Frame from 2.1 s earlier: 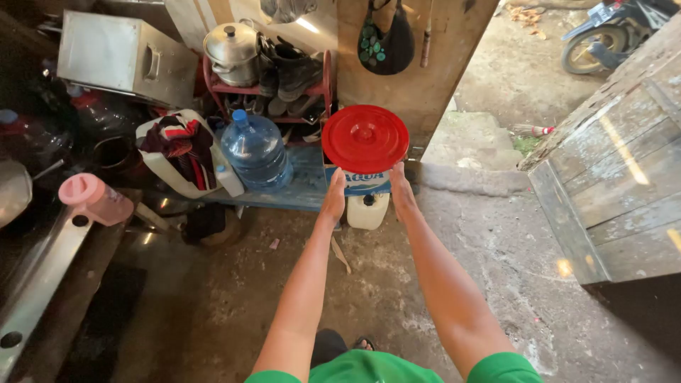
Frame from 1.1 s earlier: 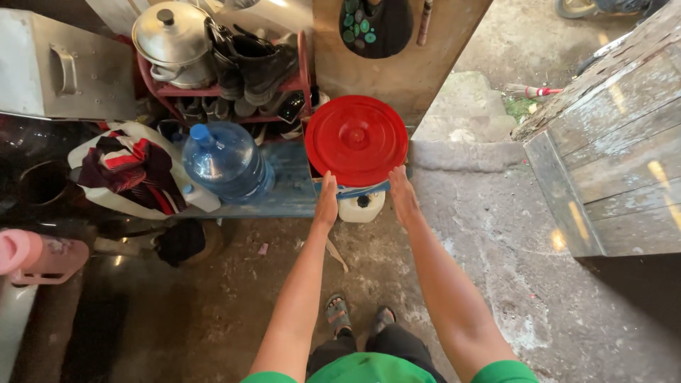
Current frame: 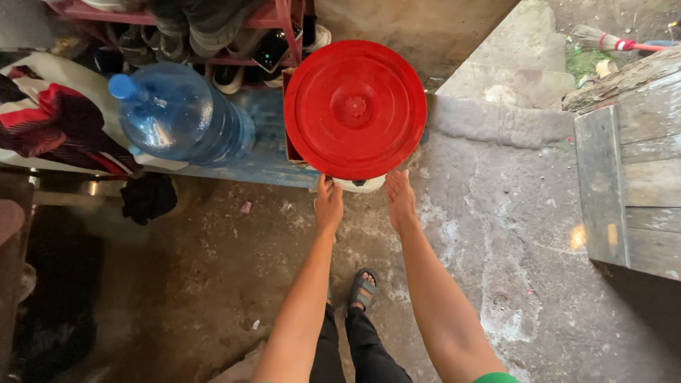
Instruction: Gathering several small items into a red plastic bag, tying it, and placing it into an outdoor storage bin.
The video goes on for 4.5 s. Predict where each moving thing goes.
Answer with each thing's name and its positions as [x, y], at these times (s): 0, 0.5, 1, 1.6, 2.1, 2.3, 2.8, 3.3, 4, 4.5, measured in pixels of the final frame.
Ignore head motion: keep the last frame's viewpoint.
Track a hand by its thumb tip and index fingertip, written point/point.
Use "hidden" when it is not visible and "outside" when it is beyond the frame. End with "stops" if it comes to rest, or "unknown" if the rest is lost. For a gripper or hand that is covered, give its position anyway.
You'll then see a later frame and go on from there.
red round plastic lid: [355, 109] [370, 119] [388, 125] [410, 223] [395, 308] [379, 306] [299, 236] [225, 167] [258, 157] [270, 149]
left hand: [338, 182]/[324, 170] [337, 184]/[324, 176] [342, 194]/[337, 185] [354, 225]/[334, 195] [361, 263]/[343, 234] [375, 284]/[358, 250] [339, 270]/[324, 239] [271, 228]/[263, 203] [282, 212]/[277, 190] [276, 198]/[269, 180]
right hand: [407, 171]/[394, 170] [400, 181]/[396, 178] [406, 178]/[416, 173] [467, 236]/[469, 223] [445, 279]/[449, 252] [427, 275]/[437, 246] [343, 235]/[351, 214] [260, 204]/[267, 189] [269, 190]/[276, 178] [279, 183]/[289, 175]

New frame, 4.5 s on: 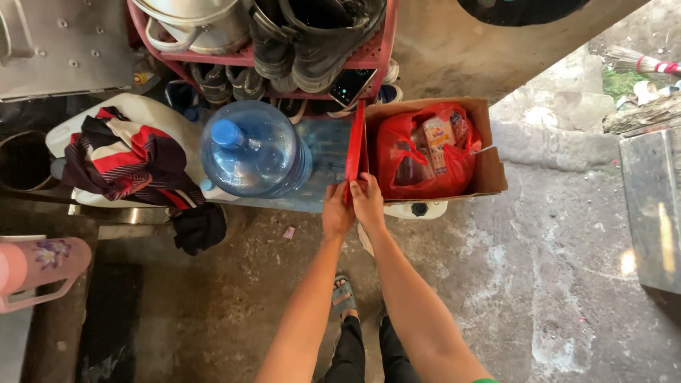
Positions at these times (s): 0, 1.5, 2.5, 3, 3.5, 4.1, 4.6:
red round plastic lid: [355, 149] [341, 164] [343, 163] [318, 156] [312, 155] [325, 181] [325, 181]
left hand: [353, 196]/[346, 178] [361, 186]/[346, 170] [342, 204]/[334, 193] [316, 188]/[307, 171] [304, 183]/[287, 167] [308, 175]/[298, 162] [340, 184]/[335, 169]
right hand: [353, 182]/[360, 174] [397, 168]/[390, 163] [344, 189]/[336, 188] [318, 178]/[311, 172] [323, 173]/[318, 167] [348, 163]/[345, 159] [410, 174]/[402, 164]

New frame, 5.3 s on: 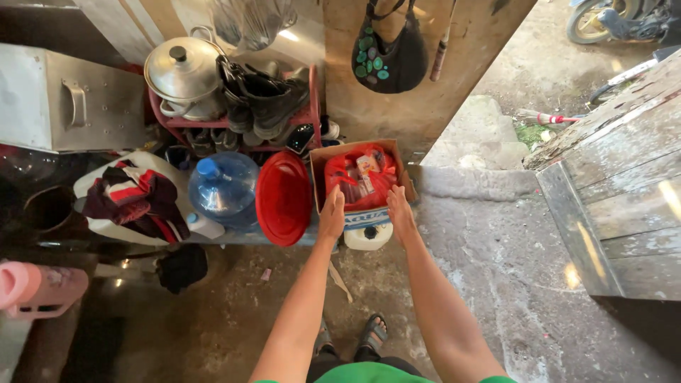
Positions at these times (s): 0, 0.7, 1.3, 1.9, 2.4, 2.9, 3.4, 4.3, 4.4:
red plastic bag: [360, 178] [360, 178] [360, 178] [345, 188] [344, 185] [346, 184] [348, 179] [347, 190] [348, 190]
beige bottle with orange label: [367, 171] [367, 171] [367, 171] [367, 171] [351, 178] [355, 173] [368, 174] [361, 167] [359, 170]
left hand: [340, 194]/[337, 185] [349, 199]/[346, 192] [351, 192]/[351, 188] [353, 196]/[356, 196] [365, 195]/[357, 190] [369, 191]/[338, 179] [370, 188]/[359, 172] [330, 199]/[326, 188] [330, 198]/[326, 185]
right hand: [402, 187]/[394, 185] [409, 183]/[399, 183] [393, 175]/[384, 178] [400, 171]/[386, 172] [382, 180]/[376, 179] [387, 188]/[385, 185] [366, 193]/[385, 160] [358, 180]/[375, 159] [356, 184]/[373, 164]

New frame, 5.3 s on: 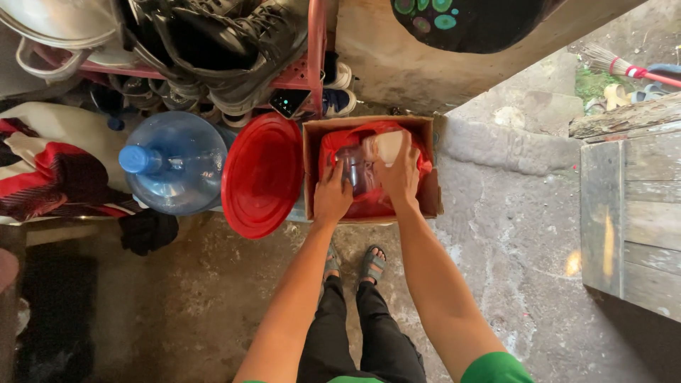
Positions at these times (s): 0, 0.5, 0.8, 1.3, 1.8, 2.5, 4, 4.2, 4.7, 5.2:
red plastic bag: [370, 170] [356, 172] [361, 169] [355, 171] [354, 170] [344, 171] [350, 170] [349, 169] [354, 174] [368, 163]
beige bottle with orange label: [385, 148] [381, 154] [375, 162] [372, 167] [375, 166] [366, 171] [372, 170] [369, 161] stops
dark translucent bottle: [351, 168] [339, 168] [343, 169] [333, 166] [330, 163] [327, 167] [327, 167] [330, 161] [337, 174] [337, 174]
left hand: [346, 180]/[340, 158] [340, 180]/[329, 156] [342, 177]/[335, 151] [350, 180]/[342, 154] [359, 177]/[339, 157] [376, 171]/[362, 169] [362, 175]/[351, 146] [349, 175]/[335, 159] [310, 184]/[297, 180] [326, 159]/[321, 161]
right hand: [376, 159]/[407, 128] [384, 161]/[413, 140] [364, 172]/[393, 146] [394, 181]/[399, 154] [409, 167]/[406, 170] [401, 178]/[398, 176] [397, 173]/[394, 170] [397, 174]/[394, 170] [409, 168]/[408, 169] [420, 177]/[418, 180]

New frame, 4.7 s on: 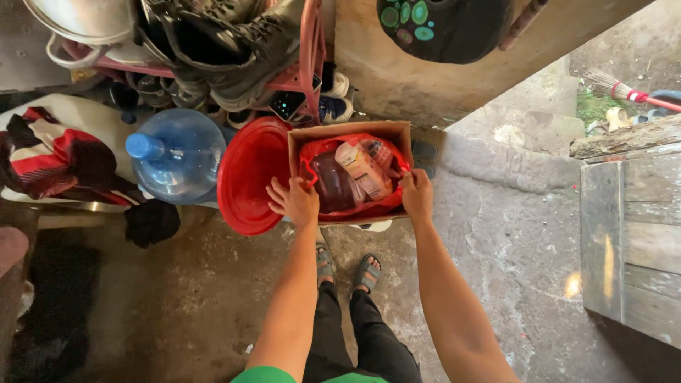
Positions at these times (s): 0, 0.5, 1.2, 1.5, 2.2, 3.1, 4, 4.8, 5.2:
red plastic bag: [354, 176] [368, 167] [365, 173] [356, 175] [346, 198] [351, 201] [342, 200] [339, 194] [330, 196]
left hand: [310, 184]/[298, 179] [328, 160]/[323, 162] [332, 167]/[329, 166] [322, 158]/[328, 160] [313, 166]/[318, 170] [309, 175]/[316, 172] [305, 169]/[307, 169] [301, 159]/[291, 146] [326, 181]/[325, 172]
right hand: [409, 172]/[408, 173] [419, 182]/[417, 185] [404, 182]/[408, 184] [408, 167]/[408, 166] [406, 182]/[406, 184] [405, 194]/[404, 202] [399, 192]/[397, 190] [398, 184]/[397, 184] [392, 189]/[387, 189]

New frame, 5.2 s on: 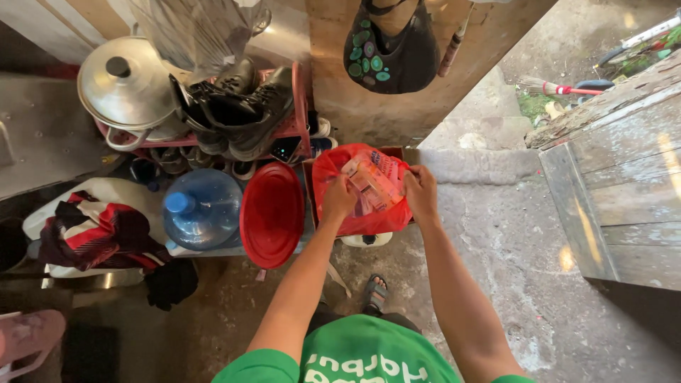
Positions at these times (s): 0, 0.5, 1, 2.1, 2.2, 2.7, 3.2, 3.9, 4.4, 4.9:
red plastic bag: [362, 189] [353, 186] [352, 187] [353, 194] [354, 196] [358, 191] [357, 197] [350, 191] [354, 183] [349, 180]
beige bottle with orange label: [370, 181] [364, 180] [362, 170] [367, 176] [367, 176] [367, 176] [376, 172] [358, 170] stops
left hand: [352, 186]/[348, 181] [357, 184]/[339, 181] [356, 173]/[354, 159] [309, 183]/[286, 164] [307, 184]/[298, 179] [350, 175]/[346, 161] [346, 188]/[346, 165] [304, 205]/[300, 200] [310, 195]/[308, 187] [318, 178]/[319, 179]
right hand: [407, 171]/[403, 173] [401, 173]/[398, 177] [396, 176]/[394, 177] [399, 173]/[396, 176] [399, 174]/[396, 178] [386, 184]/[391, 176] [367, 198]/[369, 181] [390, 194]/[395, 177] [401, 194]/[399, 180] [343, 186]/[342, 172]

